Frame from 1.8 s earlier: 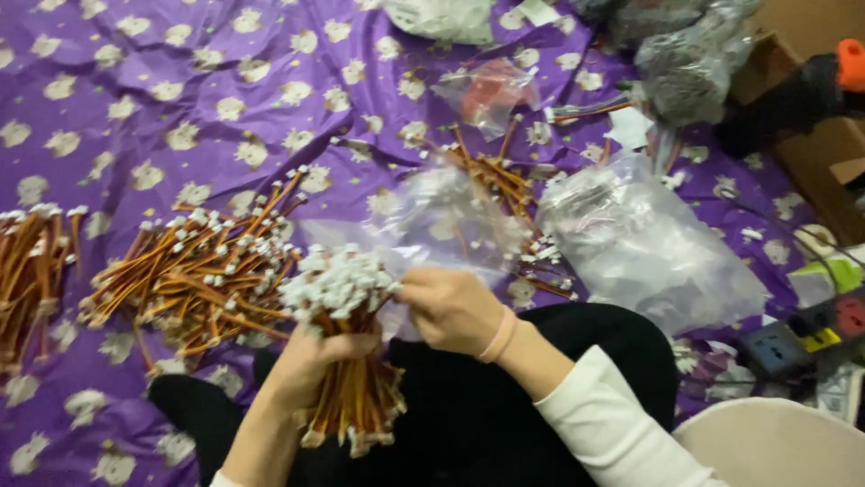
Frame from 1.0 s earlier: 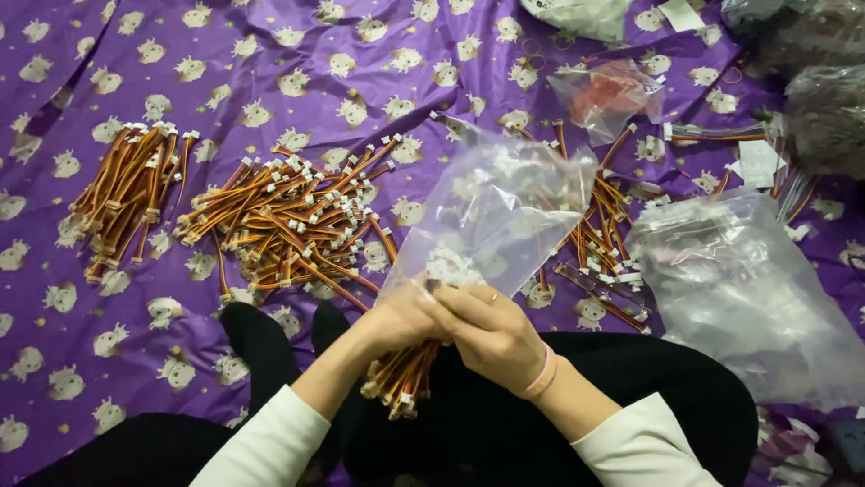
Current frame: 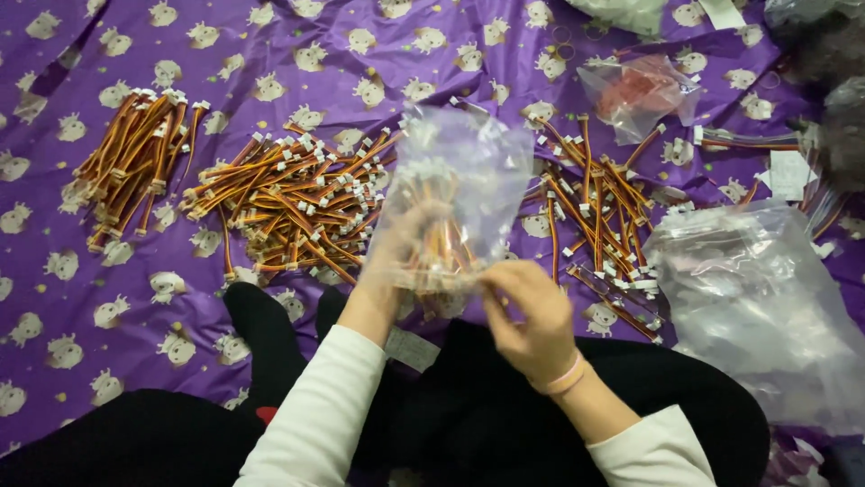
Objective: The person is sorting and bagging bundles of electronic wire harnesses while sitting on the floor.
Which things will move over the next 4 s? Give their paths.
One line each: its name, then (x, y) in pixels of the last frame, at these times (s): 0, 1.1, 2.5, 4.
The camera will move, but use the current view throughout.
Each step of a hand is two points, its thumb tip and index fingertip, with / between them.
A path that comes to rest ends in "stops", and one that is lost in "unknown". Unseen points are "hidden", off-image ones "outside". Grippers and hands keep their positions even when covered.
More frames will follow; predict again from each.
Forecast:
clear zip bag: (453, 203) (482, 251) (455, 249) (455, 249)
bundle of orange wires: (435, 237) (516, 241) (445, 223) (445, 223)
small bundle of orange wires: (138, 162) (138, 162) outside (399, 114)
left hand: (474, 217)/(475, 215) (493, 264)/(500, 271) (30, 27)/(5, 14) (429, 156)/(426, 143)
right hand: (479, 288)/(471, 280) (435, 302)/(421, 263) (452, 227)/(434, 158) (393, 159)/(429, 87)

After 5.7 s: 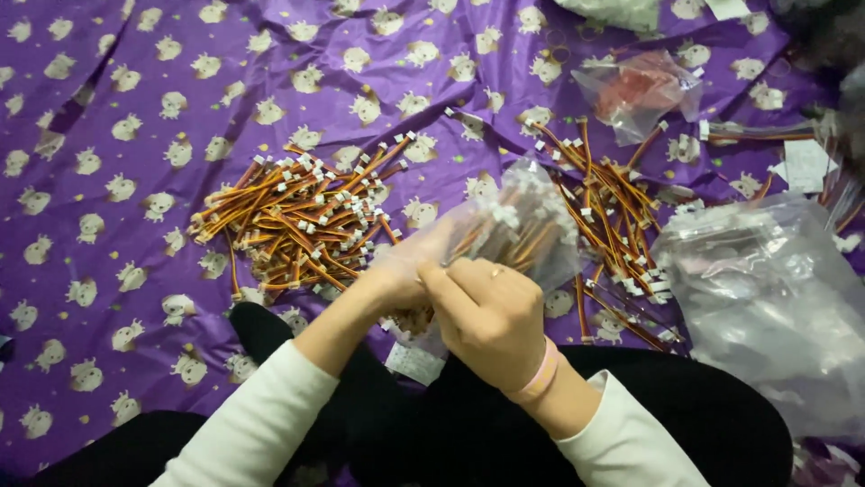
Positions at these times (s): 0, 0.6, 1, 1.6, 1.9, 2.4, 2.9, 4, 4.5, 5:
clear zip bag: (487, 243) (496, 233) (501, 235) (484, 240) (473, 262) (483, 291) (386, 267) stops
small bundle of orange wires: (453, 264) (479, 233) (499, 228) hidden hidden hidden hidden hidden hidden hidden
large bunch of orange wires: (297, 219) (297, 219) (297, 219) (297, 219) (297, 219) (297, 219) (305, 224) (287, 214) (229, 124) (403, 182)
left hand: (465, 261)/(486, 212) (475, 201)/(490, 209) (477, 248)/(502, 223) (417, 256)/(417, 268) (415, 256)/(408, 269) (315, 233)/(317, 225) (306, 212)/(270, 193) (297, 236)/(278, 217) (265, 184)/(261, 173) (418, 225)/(393, 149)
right hand: (435, 271)/(423, 267) (446, 261)/(432, 258) (446, 267)/(432, 259) (552, 168)/(548, 165) (553, 181)/(549, 178) (464, 333)/(460, 340) (361, 281)/(403, 249) (385, 240)/(375, 203) (364, 193)/(369, 163) (379, 220)/(395, 150)

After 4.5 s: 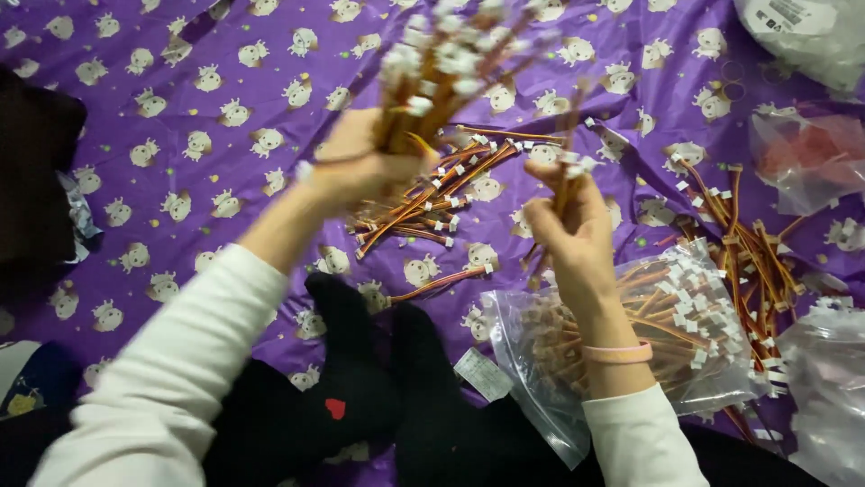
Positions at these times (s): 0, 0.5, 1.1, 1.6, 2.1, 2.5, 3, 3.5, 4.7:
large bunch of orange wires: (419, 101) (576, 208) (511, 221) (526, 226) (522, 232) (690, 217) (711, 211) (687, 214) (704, 198)
handful of loose orange wires: (426, 196) (426, 196) (426, 196) (426, 196) (426, 196) (444, 195) (415, 148) (387, 120) (433, 90)
left hand: (427, 172)/(425, 158) (570, 257)/(564, 165) (511, 271)/(513, 171) (496, 262)/(525, 211) (516, 261)/(518, 224) (475, 222)/(451, 132) (400, 190)/(398, 178) (422, 117)/(407, 116) (406, 115)/(417, 98)
right hand: (528, 209)/(538, 176) (531, 242)/(575, 170) (488, 255)/(521, 164) (483, 270)/(534, 166) (488, 273)/(573, 189) (648, 199)/(672, 191) (682, 199)/(709, 192) (638, 204)/(660, 194) (646, 196)/(659, 183)

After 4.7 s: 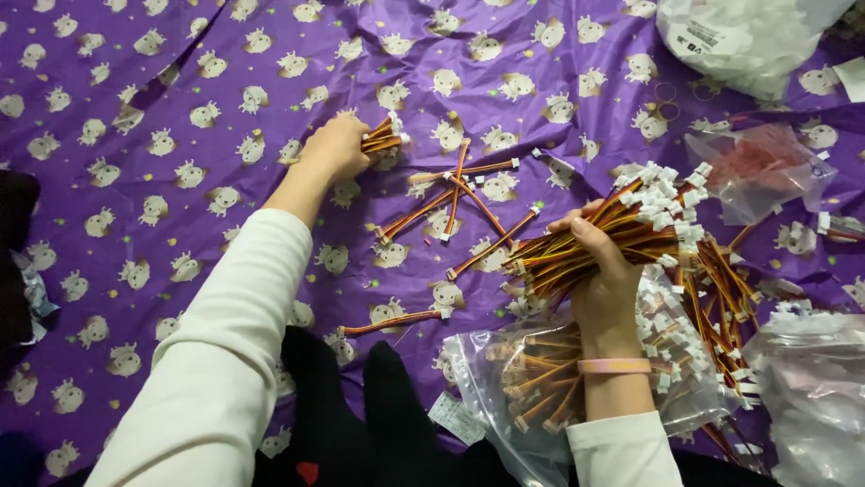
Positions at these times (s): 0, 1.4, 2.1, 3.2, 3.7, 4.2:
large bunch of orange wires: (615, 233) (615, 242) (615, 245) (628, 245) (546, 246) (467, 257)
handful of loose orange wires: (376, 138) (403, 146) (454, 214) (449, 277) (396, 264) hidden
left hand: (357, 160)/(366, 143) (406, 161)/(408, 150) (430, 236)/(430, 223) (422, 294)/(422, 278) (460, 258)/(459, 265) (455, 307)/(450, 232)
right hand: (576, 227)/(588, 213) (585, 231)/(593, 220) (584, 231)/(599, 223) (598, 231)/(618, 219) (500, 278)/(513, 250) (452, 294)/(450, 246)

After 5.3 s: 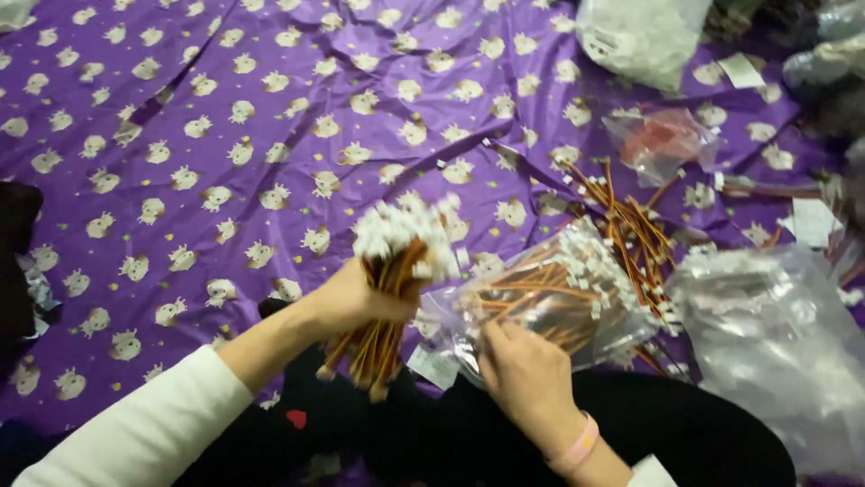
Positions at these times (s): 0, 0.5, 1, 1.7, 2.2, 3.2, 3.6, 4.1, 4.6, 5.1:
clear zip bag: (547, 300) (570, 296) (561, 294) (555, 286) (556, 287) (520, 305) (548, 338) (580, 340) (582, 326) (589, 333)
large bunch of orange wires: (389, 291) (445, 320) (463, 338) (458, 306) (472, 299) (463, 256) (537, 337) (581, 348) (588, 328) (596, 336)
left hand: (410, 314)/(415, 289) (455, 359)/(468, 324) (457, 341)/(498, 295) (466, 329)/(476, 275) (487, 310)/(483, 293) (525, 329)/(531, 305) (569, 332)/(592, 308) (603, 332)/(634, 255) (542, 171)/(552, 190) (489, 264)/(492, 270)
right hand: (485, 351)/(494, 345) (530, 299)/(525, 291) (542, 287)/(540, 283) (537, 301)/(534, 291) (536, 290)/(532, 286) (597, 309)/(607, 294) (662, 320)/(679, 294) (676, 349)/(701, 309) (618, 397)/(671, 317) (689, 402)/(688, 315)

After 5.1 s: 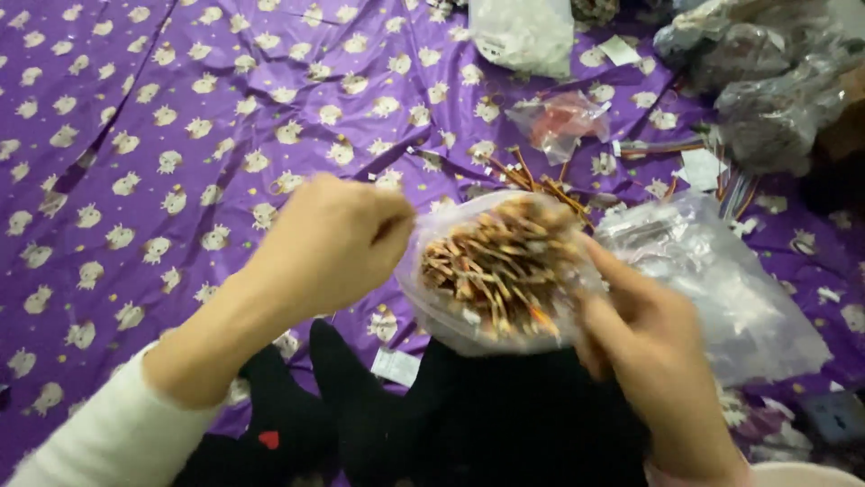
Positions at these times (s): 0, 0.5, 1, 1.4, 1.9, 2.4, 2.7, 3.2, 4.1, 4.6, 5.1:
clear zip bag: (497, 271) (469, 279) (450, 302) (450, 274) (440, 280) (448, 275) (445, 278) (450, 276) (466, 259) (475, 264) (480, 262)
large bunch of orange wires: (497, 268) (469, 273) (447, 301) (449, 260) (440, 284) (444, 276) (445, 280) (447, 274) (464, 258) (471, 269) (480, 262)
left hand: (395, 221)/(400, 229) (370, 269)/(359, 283) (344, 284)/(330, 300) (476, 310)/(506, 270) (395, 350)/(409, 278) (350, 270)/(338, 276) (348, 273)/(345, 274) (380, 299)/(365, 292) (424, 257)/(419, 260) (447, 244)/(441, 243) (495, 272)/(503, 208)
right hand: (582, 309)/(573, 238) (559, 294)/(531, 239) (549, 292)/(518, 247) (518, 282)/(500, 225) (494, 357)/(490, 307) (536, 284)/(550, 282) (532, 281)/(550, 287) (512, 294)/(522, 277) (542, 263)/(550, 265) (552, 270)/(546, 243) (549, 257)/(547, 250)

